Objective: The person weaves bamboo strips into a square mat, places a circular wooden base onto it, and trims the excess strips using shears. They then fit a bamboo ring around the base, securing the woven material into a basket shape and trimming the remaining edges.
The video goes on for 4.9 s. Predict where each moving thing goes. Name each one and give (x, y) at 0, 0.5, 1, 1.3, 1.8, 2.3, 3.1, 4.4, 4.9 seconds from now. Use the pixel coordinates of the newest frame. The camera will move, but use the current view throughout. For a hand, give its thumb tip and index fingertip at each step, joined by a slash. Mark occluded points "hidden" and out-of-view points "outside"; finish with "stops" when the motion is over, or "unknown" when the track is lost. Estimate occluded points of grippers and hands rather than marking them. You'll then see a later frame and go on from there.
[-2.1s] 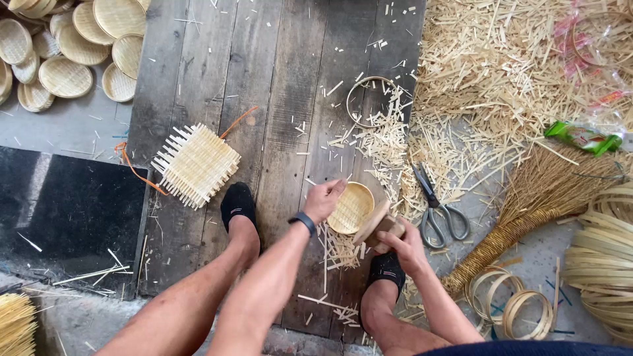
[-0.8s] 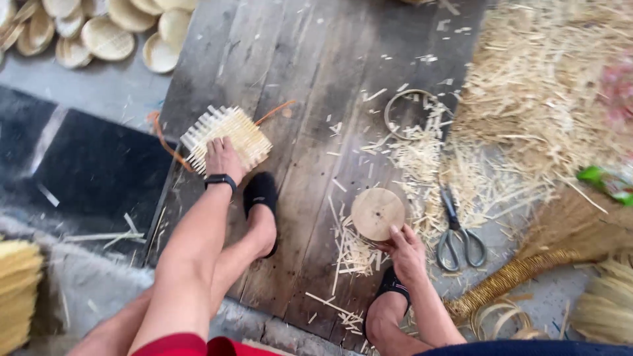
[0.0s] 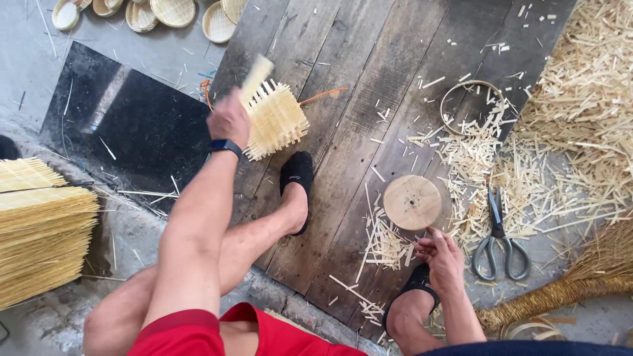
woven bamboo mat: (254, 81) (412, 197) (416, 196) (412, 201) (422, 203) (414, 196) stops
bamboo ring: hidden hidden hidden hidden hidden hidden hidden (440, 261) (463, 242)
left hand: (241, 104)/(241, 96) (384, 228)/(401, 221) (380, 193)/(373, 184) (378, 200)/(374, 194) (396, 229)/(393, 225) (388, 224)/(386, 222) (406, 247)/(405, 243) (412, 180)/(436, 221) (382, 178)/(404, 198)
right hand: (438, 234)/(429, 230) (448, 215)/(436, 214) (431, 217)/(435, 219) (429, 219)/(436, 219) (438, 223)/(442, 223) (549, 318)/(559, 323) outside (477, 257)/(467, 258) (500, 240)/(503, 233)

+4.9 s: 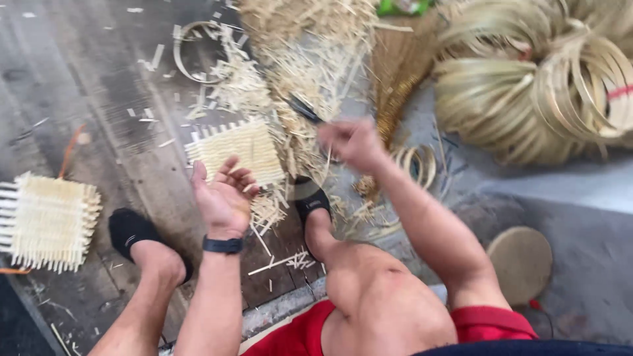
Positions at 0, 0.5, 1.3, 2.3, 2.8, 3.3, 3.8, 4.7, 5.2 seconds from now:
bamboo ring: hidden hidden (341, 154) (280, 206) (246, 202) (228, 178) (251, 155) (254, 158) (256, 157)
left hand: (196, 170)/(234, 168) (229, 172)/(237, 172) (329, 175)/(331, 158) (240, 164)/(264, 176) (198, 158)/(209, 175) (182, 160)/(191, 164) (220, 163)/(220, 160) (226, 166)/(222, 165) (230, 164)/(226, 171)
right hand: (320, 137)/(319, 129) (430, 187)/(433, 196) (351, 163)/(355, 140) (274, 174)/(274, 155) (241, 141)/(249, 164) (256, 156)/(256, 158) (277, 147)/(279, 139) (278, 149)/(283, 142) (279, 149)/(288, 151)

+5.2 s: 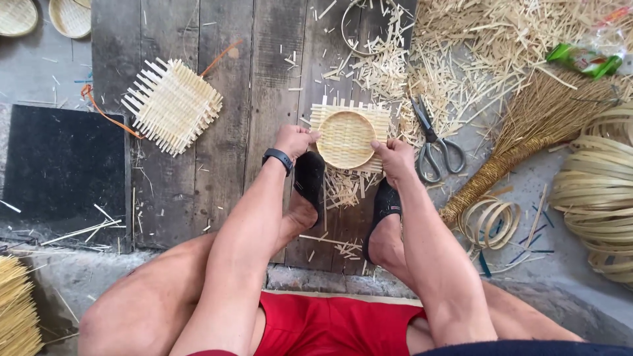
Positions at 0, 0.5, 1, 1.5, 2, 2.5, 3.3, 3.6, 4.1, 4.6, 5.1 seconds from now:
woven bamboo mat: (348, 136) (348, 136) (349, 138) (355, 136) (351, 143) (345, 154) (345, 144) (355, 130) (346, 147) (351, 145) (352, 140)
large metal shears: (433, 141) (433, 141) (433, 141) (433, 141) (433, 141) (433, 141) (433, 141) (433, 141) (420, 153) (427, 153) (409, 159)
left hand: (319, 134)/(312, 138) (319, 133)/(315, 129) (317, 132)/(316, 128) (351, 103)/(353, 104) (354, 99)/(349, 102) (345, 115)/(331, 112) (326, 123)/(318, 115) (343, 138)/(348, 123) (350, 160)/(353, 127) (347, 147)/(370, 141) (359, 157)/(363, 134)
right hand: (373, 142)/(377, 147) (372, 137)/(377, 132) (374, 144)/(379, 141) (342, 155)/(336, 165) (372, 116)/(374, 122) (368, 112)/(372, 117) (381, 91)/(385, 94) (488, 169)/(499, 166) (426, 182)/(434, 164) (407, 176)/(409, 172) (388, 182)/(404, 183)

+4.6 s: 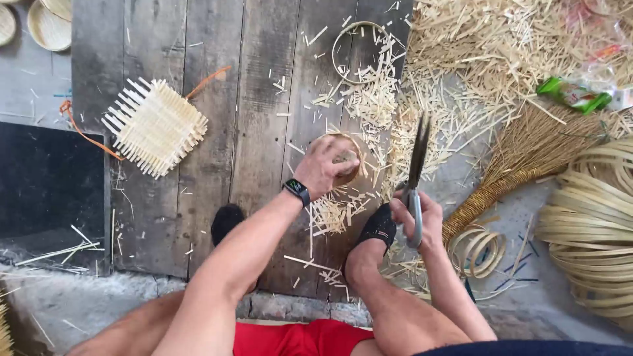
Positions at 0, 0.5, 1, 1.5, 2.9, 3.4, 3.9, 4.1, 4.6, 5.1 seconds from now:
large metal shears: (414, 183) (397, 187) (400, 175) (398, 169) (399, 172) (397, 167) (395, 168) (393, 165) (397, 172) (426, 167)
left hand: (334, 167)/(357, 163) (345, 180)/(349, 158) (355, 176)/(355, 146) (358, 174)/(356, 141) (349, 184)/(359, 150) (354, 175)/(345, 140) (341, 171)/(365, 149) (336, 175)/(362, 153) (351, 182)/(359, 145) (347, 140)/(344, 135)
right hand: (394, 204)/(396, 198) (375, 207)/(392, 207) (409, 187)/(420, 179) (399, 184)/(419, 174) (410, 180)/(420, 176) (410, 177)/(420, 171) (399, 183)/(420, 172) (409, 177)/(417, 173) (410, 182)/(418, 179) (421, 193)/(443, 174)

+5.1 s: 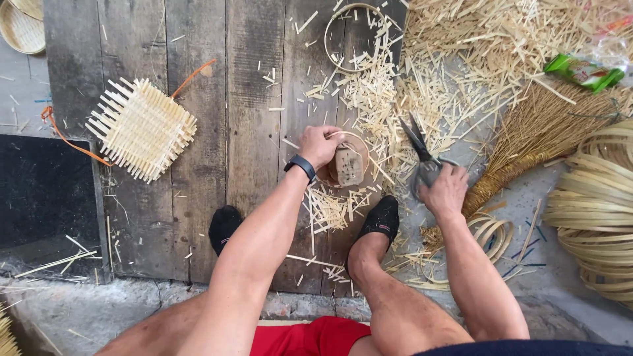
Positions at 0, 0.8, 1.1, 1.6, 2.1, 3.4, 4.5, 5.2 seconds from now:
round wooden mold with block handle: (348, 163) (351, 157) (346, 158) (339, 162) (360, 163) (386, 167) (333, 159) (325, 155)
woven bamboo mat: (346, 159) (346, 161) (341, 159) (337, 164) (347, 151) (313, 170) hidden hidden
woven bamboo mat: (143, 130) (143, 130) (143, 130) (143, 130) (143, 130) (143, 130) (129, 109) (136, 54)
left hand: (343, 136)/(339, 130) (329, 142)/(336, 137) (318, 167)/(320, 165) (324, 180)/(330, 176) (330, 176)/(325, 161) (301, 153)/(300, 147) (173, 140)/(142, 116) (185, 122)/(188, 121)
right hand: (422, 186)/(444, 166) (370, 168)/(366, 168) (366, 173)/(362, 173) (347, 190)/(345, 183) (370, 178)/(372, 169) (387, 172)/(383, 165) (354, 174)/(351, 161) (373, 157)/(362, 154)

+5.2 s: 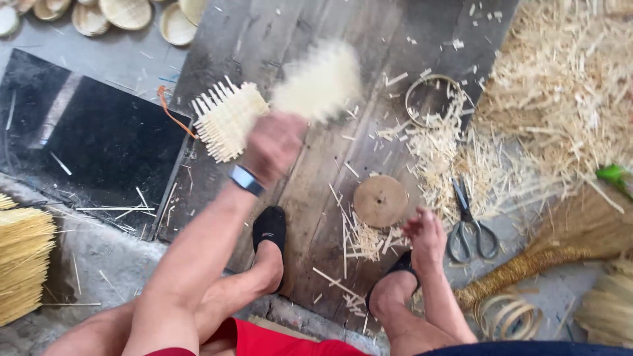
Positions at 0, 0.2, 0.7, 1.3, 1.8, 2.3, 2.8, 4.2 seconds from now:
woven bamboo mat: (318, 82) (389, 197) (390, 201) (397, 213) (393, 213) (394, 212) (394, 204) (375, 196)
left hand: (295, 138)/(299, 137) (361, 230)/(374, 226) (356, 199)/(352, 197) (381, 194)/(387, 169) (383, 208)/(386, 184) (380, 205)/(383, 181) (375, 200)/(361, 177) (360, 222)/(356, 219)
right hand: (425, 214)/(413, 209) (417, 210)/(408, 203) (405, 220)/(408, 218) (400, 218)/(413, 175) (395, 220)/(406, 184) (396, 217)/(413, 177) (404, 245)/(412, 237) (445, 239)/(453, 236)

